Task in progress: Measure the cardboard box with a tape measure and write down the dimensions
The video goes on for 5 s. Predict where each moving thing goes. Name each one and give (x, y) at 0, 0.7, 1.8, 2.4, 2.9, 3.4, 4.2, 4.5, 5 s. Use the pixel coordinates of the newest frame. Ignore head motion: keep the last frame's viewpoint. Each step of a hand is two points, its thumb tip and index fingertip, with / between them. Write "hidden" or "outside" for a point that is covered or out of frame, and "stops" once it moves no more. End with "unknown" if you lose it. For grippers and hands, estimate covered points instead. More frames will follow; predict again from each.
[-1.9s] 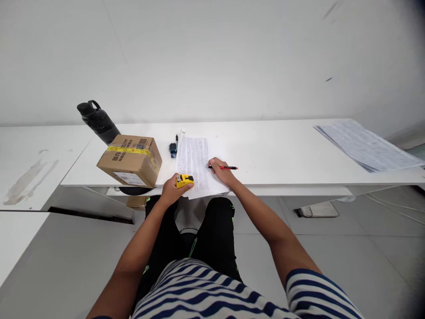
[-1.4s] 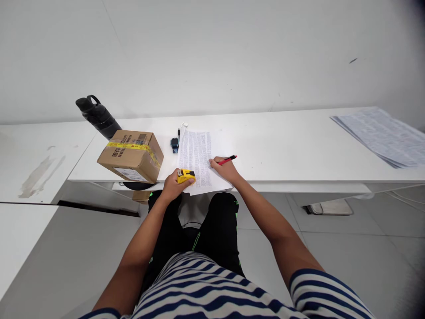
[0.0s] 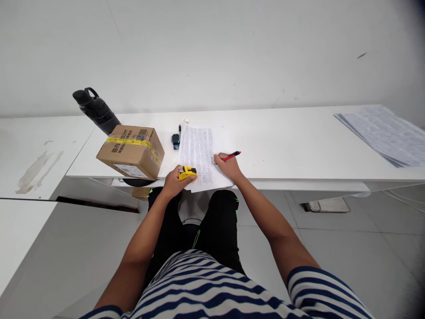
small cardboard box with yellow tape: (131, 152) (131, 152) (131, 152) (131, 152) (131, 152) (131, 152) (131, 152) (128, 168) (135, 163)
yellow tape measure: (187, 173) (187, 174) (158, 176) (160, 143) (161, 144) (125, 186) (116, 174) (152, 156) (162, 140)
red pen: (229, 157) (230, 156) (195, 163) stops
left hand: (193, 177)/(187, 173) (194, 177)/(187, 174) (95, 166)/(102, 172) (112, 140)/(117, 146) (110, 140)/(103, 149) (131, 113)/(128, 123) (133, 124)/(135, 130) (130, 136)/(135, 133) (119, 167)/(116, 153)
right hand: (213, 156)/(221, 164) (215, 156)/(221, 164) (166, 184)/(164, 167) (162, 153)/(162, 131) (163, 153)/(166, 138) (102, 206)/(117, 182) (100, 186)/(113, 159) (148, 168)/(158, 143) (154, 139)/(167, 127)

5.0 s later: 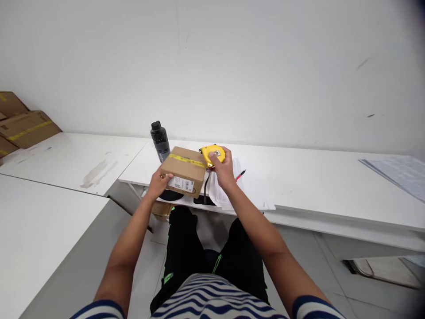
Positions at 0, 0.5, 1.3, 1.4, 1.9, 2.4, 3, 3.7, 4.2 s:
small cardboard box with yellow tape: (183, 171) (190, 182) (191, 179) (191, 179) (191, 179) (191, 179) (191, 179) (191, 179) (185, 165)
yellow tape measure: (213, 155) (178, 159) (177, 160) (178, 161) (211, 165) (228, 172) (220, 169) (178, 160) (216, 168)
right hand: (210, 152)/(216, 147) (177, 164)/(170, 152) (177, 165)/(170, 154) (178, 165)/(170, 155) (209, 170)/(201, 161) (229, 177)/(222, 166) (220, 175)/(213, 161) (178, 167)/(175, 150) (211, 176)/(217, 153)

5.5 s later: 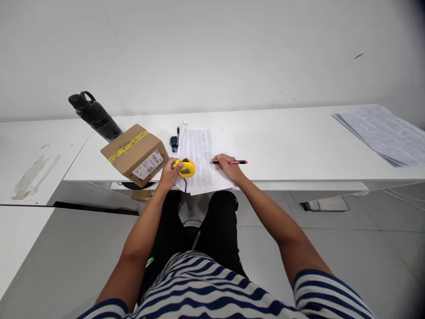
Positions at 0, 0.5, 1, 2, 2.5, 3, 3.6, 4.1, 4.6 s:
small cardboard box with yellow tape: (135, 155) (135, 155) (135, 155) (135, 155) (135, 155) (135, 155) (135, 155) (135, 155) (133, 165)
yellow tape measure: (185, 168) (185, 169) (185, 168) (185, 168) (185, 168) (184, 169) (184, 170) (173, 179) (175, 167)
red pen: (230, 162) (228, 163) (229, 163) (230, 163) (231, 162) (228, 165) (208, 154) (192, 166) (192, 166)
left hand: (181, 163)/(179, 164) (182, 162)/(180, 164) (182, 162)/(179, 165) (181, 162)/(179, 164) (181, 162)/(179, 164) (180, 163)/(179, 165) (180, 163)/(179, 165) (155, 199)/(168, 169) (124, 182)/(126, 164)
right hand: (217, 155)/(213, 166) (212, 163)/(221, 171) (213, 162)/(223, 171) (214, 161)/(223, 170) (216, 161)/(221, 171) (216, 158)/(216, 160) (217, 158)/(219, 149) (171, 193)/(176, 169) (167, 172)/(177, 165)

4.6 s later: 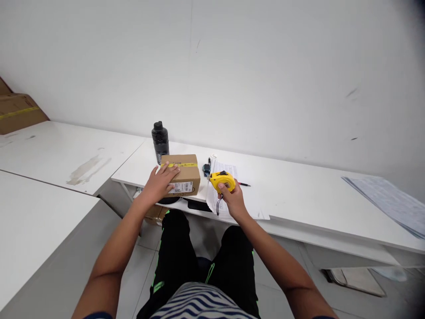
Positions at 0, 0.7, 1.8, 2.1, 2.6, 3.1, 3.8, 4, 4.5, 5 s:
yellow tape measure: (222, 182) (209, 169) (201, 187) (178, 182) (179, 185) (214, 164) (169, 157) (167, 156) (179, 157) (214, 165)
left hand: (175, 185)/(180, 171) (163, 163)/(157, 175) (172, 144)/(168, 150) (183, 153)/(179, 156) (183, 151)/(181, 156) (183, 181)/(175, 159) (166, 168)/(159, 160) (167, 169)/(160, 159) (167, 169)/(166, 162) (166, 167)/(166, 161)
right hand: (219, 183)/(222, 181) (206, 179)/(210, 164) (191, 193)/(198, 173) (169, 185)/(179, 175) (170, 187)/(180, 175) (211, 167)/(218, 156) (169, 161)/(162, 149) (167, 162)/(162, 146) (181, 165)/(176, 150) (215, 173)/(213, 157)

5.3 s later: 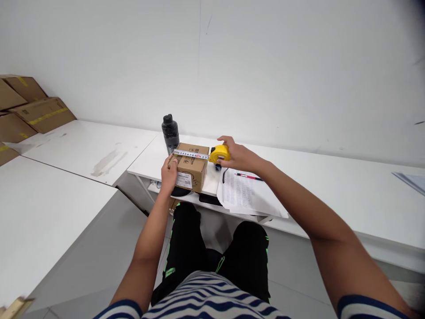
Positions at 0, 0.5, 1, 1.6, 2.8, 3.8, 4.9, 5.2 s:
yellow tape measure: (219, 154) (172, 144) (214, 170) (241, 187) (235, 183) stops
red pen: (249, 176) (249, 176) (249, 176) (249, 172) (281, 184) (287, 184) (243, 169) (243, 169)
left hand: (175, 159)/(174, 153) (176, 161)/(174, 154) (192, 185)/(188, 168) (243, 185)/(237, 186) (237, 178)/(234, 179) (237, 178)/(233, 180) (237, 180)/(232, 180) (239, 190)/(234, 180)
right hand: (219, 162)/(216, 141) (173, 152)/(169, 134) (214, 177)/(224, 147) (261, 175)/(260, 173) (260, 182)/(266, 192) (262, 182)/(266, 192) (267, 175)/(270, 166) (243, 185)/(237, 174)

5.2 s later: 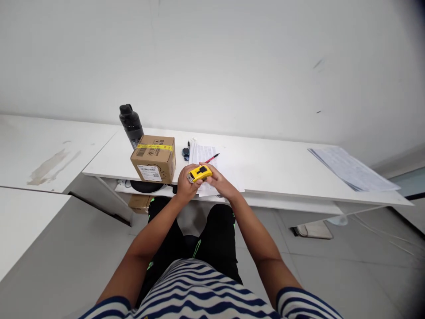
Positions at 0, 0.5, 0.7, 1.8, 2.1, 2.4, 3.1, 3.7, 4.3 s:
yellow tape measure: (200, 174) (183, 170) (200, 152) (158, 174) (156, 167) (153, 166) (168, 136) (159, 159) (167, 144)
left hand: (202, 179)/(199, 169) (160, 168)/(150, 178) (129, 143)/(128, 153) (162, 133)/(158, 140) (162, 134)/(159, 142) (163, 135)/(158, 145) (162, 140)/(163, 145) (163, 131)/(164, 147) (164, 141)/(163, 146)
right hand: (206, 173)/(201, 164) (182, 177)/(181, 162) (195, 158)/(201, 142) (147, 178)/(145, 174) (149, 165)/(147, 162) (149, 162)/(147, 157) (163, 136)/(163, 133) (156, 156)/(156, 152) (163, 143)/(164, 141)

